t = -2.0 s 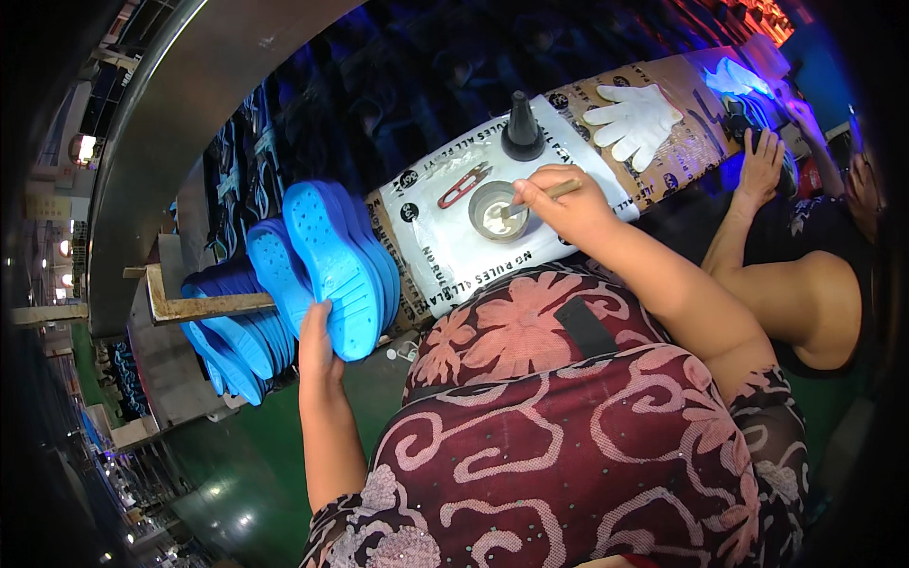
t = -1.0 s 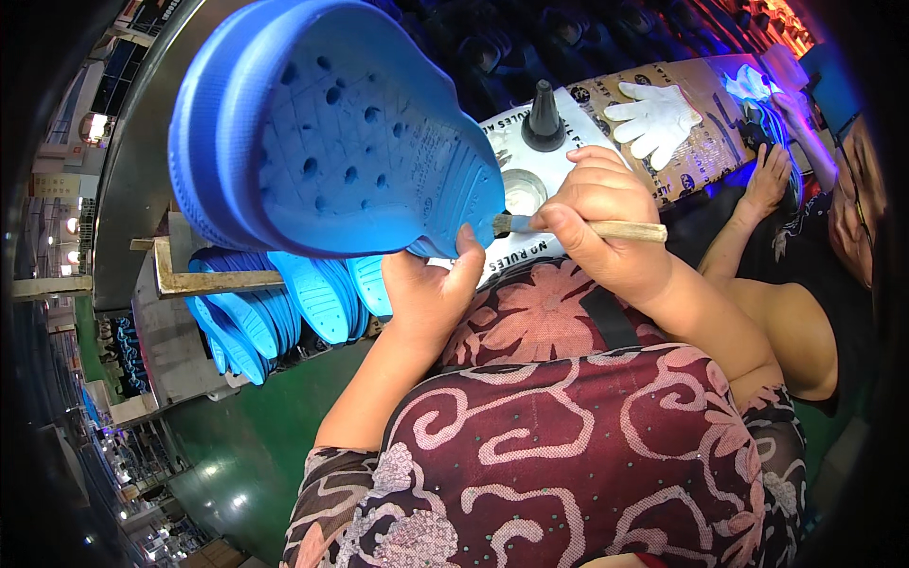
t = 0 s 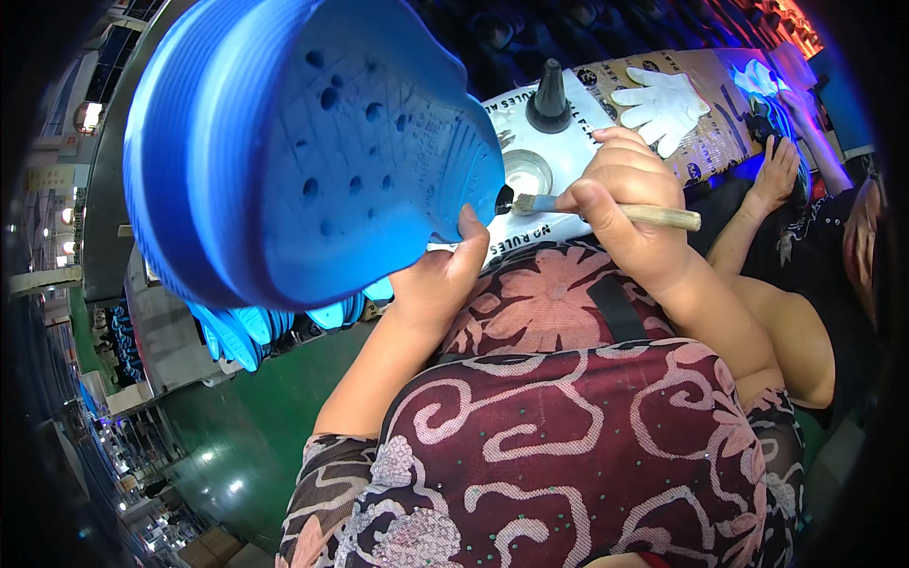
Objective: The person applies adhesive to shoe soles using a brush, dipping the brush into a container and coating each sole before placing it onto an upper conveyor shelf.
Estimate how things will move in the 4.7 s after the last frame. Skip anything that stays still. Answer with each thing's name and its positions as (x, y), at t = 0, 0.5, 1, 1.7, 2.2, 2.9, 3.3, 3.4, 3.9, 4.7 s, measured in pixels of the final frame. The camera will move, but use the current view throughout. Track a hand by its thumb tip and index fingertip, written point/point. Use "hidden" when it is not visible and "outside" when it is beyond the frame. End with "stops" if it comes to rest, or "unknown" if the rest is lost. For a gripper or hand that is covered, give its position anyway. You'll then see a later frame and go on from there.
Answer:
wooden-handled glue brush: (604, 210) (583, 208) (666, 192) (725, 214) (657, 188) (547, 170) (588, 151) (598, 145) (626, 216) (618, 217)
stacked pair of blue soles: (341, 156) (315, 223) (286, 47) hidden hidden hidden hidden hidden hidden hidden
stacked pair of blue soles: (325, 314) (325, 314) (325, 314) (325, 314) (325, 314) (287, 245) (298, 229) (304, 218) (371, 86) (367, 98)
left hand: (473, 212)/(446, 179) (470, 211)/(438, 169) (438, 180)/(385, 119) unknown
right hand: (562, 199)/(575, 207) (552, 194)/(572, 207) (650, 159)/(638, 188) (718, 184)/(705, 201) (653, 162)/(635, 184) (520, 164)/(533, 171) (569, 129)/(564, 151) (595, 119)/(582, 145) (600, 194)/(596, 209) (585, 208)/(598, 214)

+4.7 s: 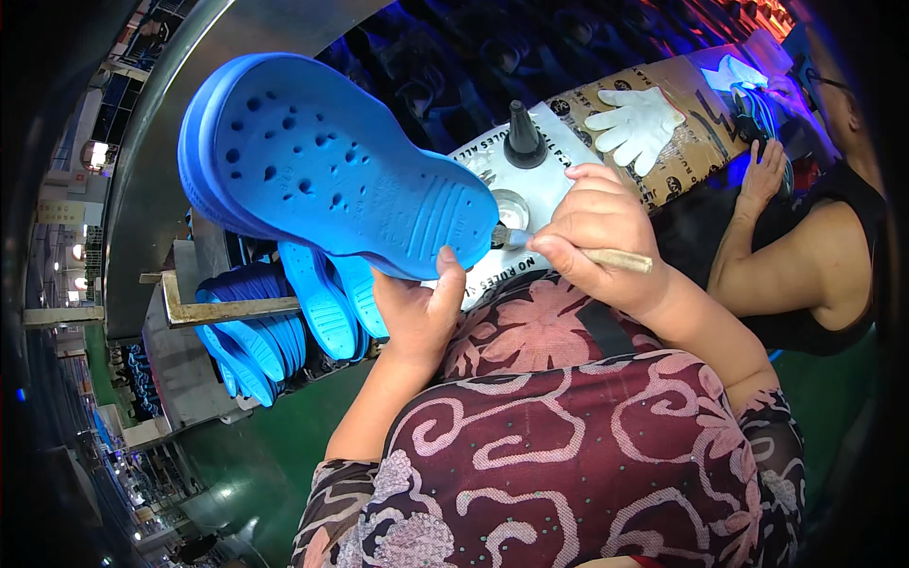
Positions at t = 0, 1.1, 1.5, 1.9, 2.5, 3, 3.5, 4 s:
wooden-handled glue brush: (575, 250) (575, 238) (657, 216) (704, 225) (680, 222) (617, 202) (521, 207) (552, 192)
stacked pair of blue soles: (341, 173) (333, 172) (285, 135) (739, 6) hidden hidden hidden hidden
stacked pair of blue soles: (361, 291) (361, 291) (361, 291) (361, 291) (361, 291) (361, 291) (346, 259) (305, 241)
left hand: (448, 255)/(407, 219) (447, 247)/(410, 216) (355, 238)/(307, 193) (771, 22)/(751, 10) (507, 131)/(507, 113) (367, 300)/(349, 290) (360, 309)/(373, 292) (384, 298)/(364, 267)
right hand: (541, 246)/(558, 248) (545, 219)/(557, 232) (651, 186)/(629, 216) (700, 201)/(685, 219) (677, 198)/(659, 214) (613, 169)/(597, 201) (496, 203)/(511, 208) (529, 175)/(532, 198)

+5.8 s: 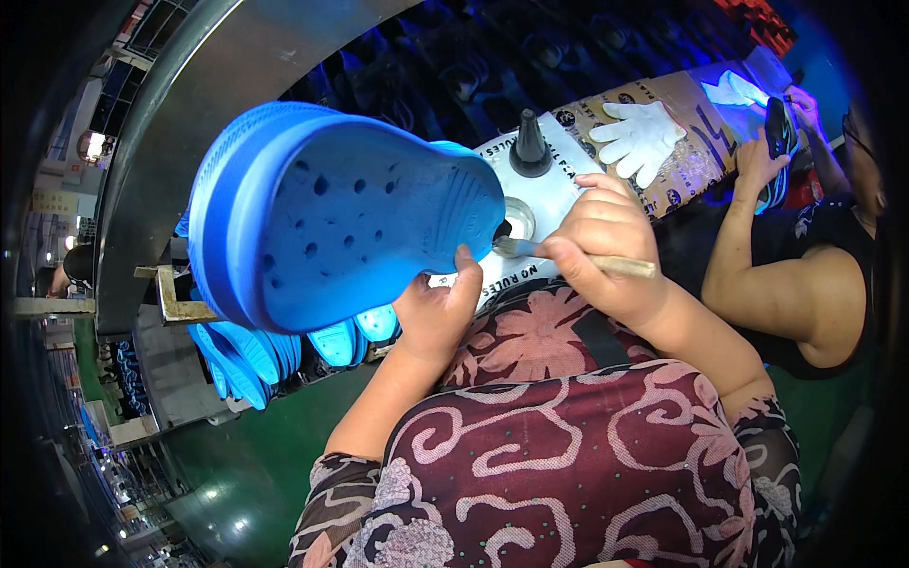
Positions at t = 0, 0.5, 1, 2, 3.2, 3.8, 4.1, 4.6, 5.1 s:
wooden-handled glue brush: (575, 257) (610, 236) (682, 230) (620, 214) (574, 259) (580, 250) (576, 258) (591, 256) (573, 251)
stacked pair of blue soles: (348, 220) (342, 200) (694, 123) hidden hidden hidden hidden hidden hidden
stacked pair of blue soles: (334, 344) (334, 344) (334, 344) (334, 344) (352, 182) (358, 175) (345, 196) (339, 234) (348, 220)
left hand: (466, 254)/(434, 220) (467, 245)/(447, 220) (720, 176)/(652, 106) (310, 326)/(291, 314) (443, 270)/(418, 243) (460, 267)/(451, 252) (461, 265)/(446, 244) (459, 262)/(450, 234) (464, 258)/(453, 231)
right hand: (550, 245)/(563, 250) (585, 211)/(592, 234) (678, 202)/(664, 223) (617, 193)/(601, 214) (545, 241)/(551, 258) (552, 240)/(568, 251) (556, 247)/(566, 254) (560, 252)/(560, 256) (554, 237)/(560, 245)

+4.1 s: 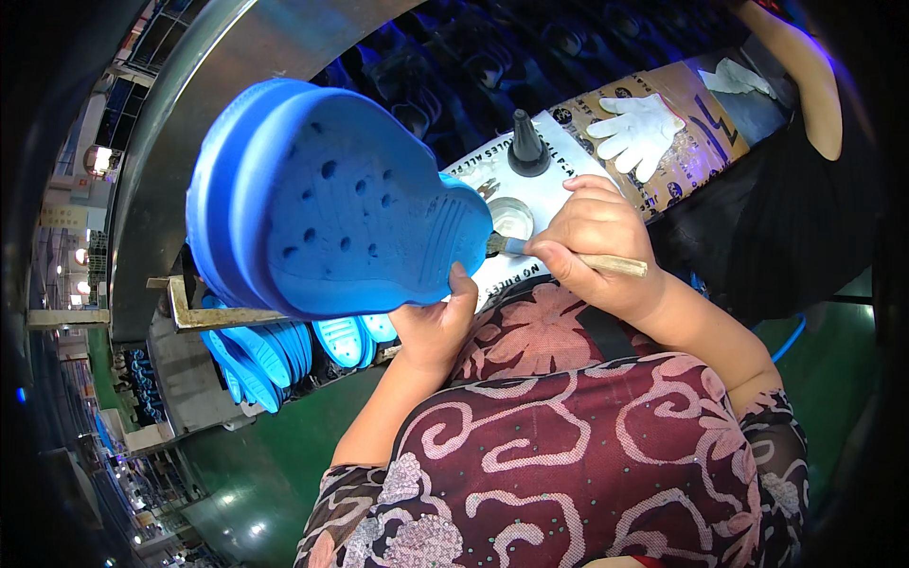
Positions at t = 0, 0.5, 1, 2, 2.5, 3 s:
wooden-handled glue brush: (568, 256) (582, 253) (566, 249) (708, 233) (664, 227) (611, 233)
stacked pair of blue soles: (341, 206) (338, 242) (347, 228) hidden hidden hidden
right hand: (547, 246)/(559, 252) (550, 251)/(552, 254) (545, 236)/(553, 244) (701, 210)/(687, 225) (658, 208)/(641, 221) (605, 211)/(589, 231)

